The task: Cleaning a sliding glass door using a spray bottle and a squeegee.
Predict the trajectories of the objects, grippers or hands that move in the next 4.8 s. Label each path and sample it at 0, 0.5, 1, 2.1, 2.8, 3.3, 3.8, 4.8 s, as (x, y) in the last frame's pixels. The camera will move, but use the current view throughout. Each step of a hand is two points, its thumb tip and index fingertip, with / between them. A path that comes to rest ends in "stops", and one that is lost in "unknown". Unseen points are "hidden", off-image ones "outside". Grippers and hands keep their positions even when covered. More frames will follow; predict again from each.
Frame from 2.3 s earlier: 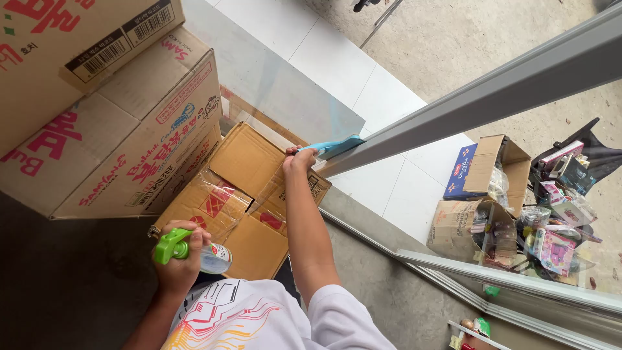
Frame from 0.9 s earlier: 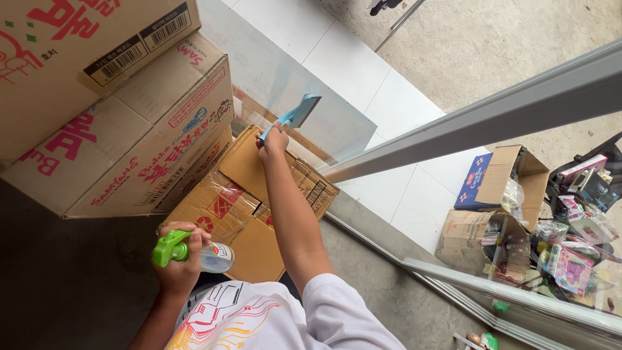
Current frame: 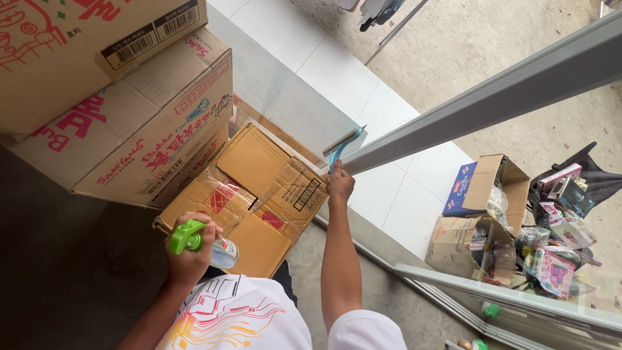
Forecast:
clear spray bottle with green trigger: (209, 246) (238, 248) (319, 259) (357, 291) (327, 303) (303, 285) (299, 272) (336, 254)
light blue squeegee: (340, 149) (324, 195) (365, 251) (405, 311) (347, 269) (343, 217) (368, 199) (425, 214)
left hand: (211, 223)/(209, 223) (241, 224)/(239, 222) (330, 242)/(326, 240) (374, 269)/(367, 270) (340, 276)/(335, 276) (305, 260)/(301, 259) (297, 247)/(295, 247) (342, 231)/(339, 229)
right hand: (338, 160)/(327, 174) (320, 210)/(305, 221) (348, 259)/(339, 270) (392, 315)/(383, 320) (344, 286)/(349, 290) (348, 232)/(355, 228) (380, 216)/(389, 214) (427, 233)/(428, 228)

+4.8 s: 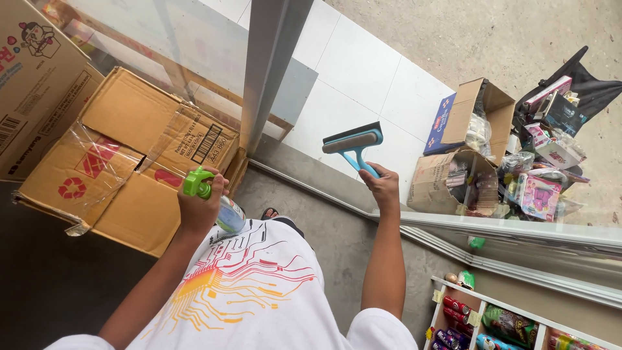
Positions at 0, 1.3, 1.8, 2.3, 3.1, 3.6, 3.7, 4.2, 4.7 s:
clear spray bottle with green trigger: (216, 203) (285, 203) (245, 197) (162, 202) (191, 236) (245, 254) (249, 260) (235, 265) (262, 235)
light blue squeegee: (355, 148) (516, 220) (434, 187) (300, 117) (276, 135) (264, 142) (269, 151) (309, 140) (435, 171)
left hand: (219, 175)/(217, 174) (298, 180)/(295, 179) (253, 172)/(250, 171) (167, 174)/(164, 172) (186, 211)/(185, 212) (238, 240)/(237, 240) (245, 246)/(243, 246) (227, 244)/(226, 245) (262, 210)/(258, 210)
right hand: (358, 169)/(362, 164) (495, 232)/(487, 220) (418, 196)/(406, 183) (291, 138)/(271, 125) (279, 151)/(290, 150) (271, 157)/(283, 155) (274, 163)/(287, 161) (322, 156)/(337, 153) (438, 196)/(446, 192)

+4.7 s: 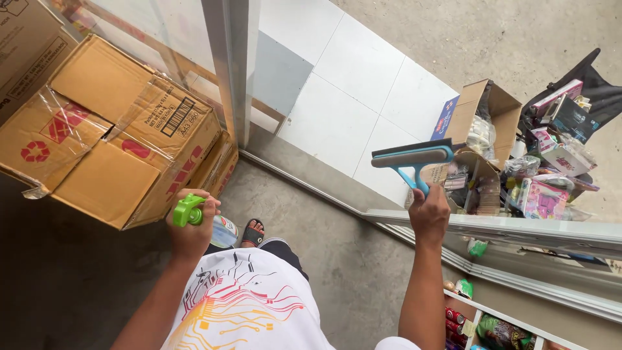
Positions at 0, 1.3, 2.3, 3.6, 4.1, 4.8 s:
clear spray bottle with green trigger: (210, 225) (105, 212) (58, 164) (127, 130) (334, 86) (367, 71)
light blue squeegee: (413, 163) (244, 119) (296, 137) (275, 208) (315, 213) (482, 236)
left hand: (212, 198)/(207, 197) (99, 182)/(98, 181) (70, 136)/(71, 135) (155, 123)/(158, 105) (406, 65)/(400, 31) (483, 43)/outside
right hand: (415, 190)/(426, 187) (237, 135)/(216, 125) (286, 152)/(268, 139) (277, 220)/(253, 219) unknown

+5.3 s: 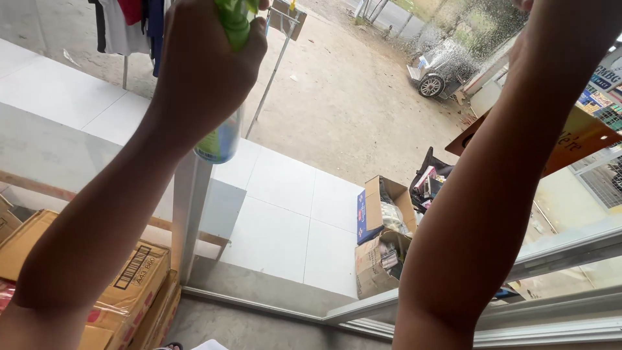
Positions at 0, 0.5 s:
clear spray bottle with green trigger: (224, 92) (206, 15)
light blue squeegee: (428, 168) (418, 88)
left hand: (257, 21)/(262, 14) (220, 1)/outside
right hand: (594, 2)/(548, 23) (390, 129)/(378, 136)

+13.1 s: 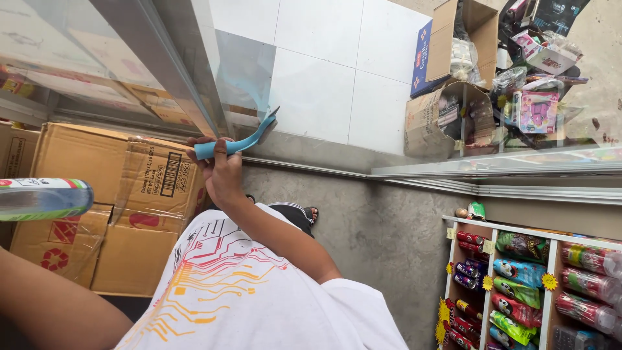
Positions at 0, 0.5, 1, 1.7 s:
clear spray bottle with green trigger: hidden hidden (58, 225) (122, 221)
light blue squeegee: (249, 139) (238, 168) (243, 142) (446, 1)
right hand: (222, 138)/(221, 139) (244, 195)/(253, 183) (269, 155)/(268, 154) outside

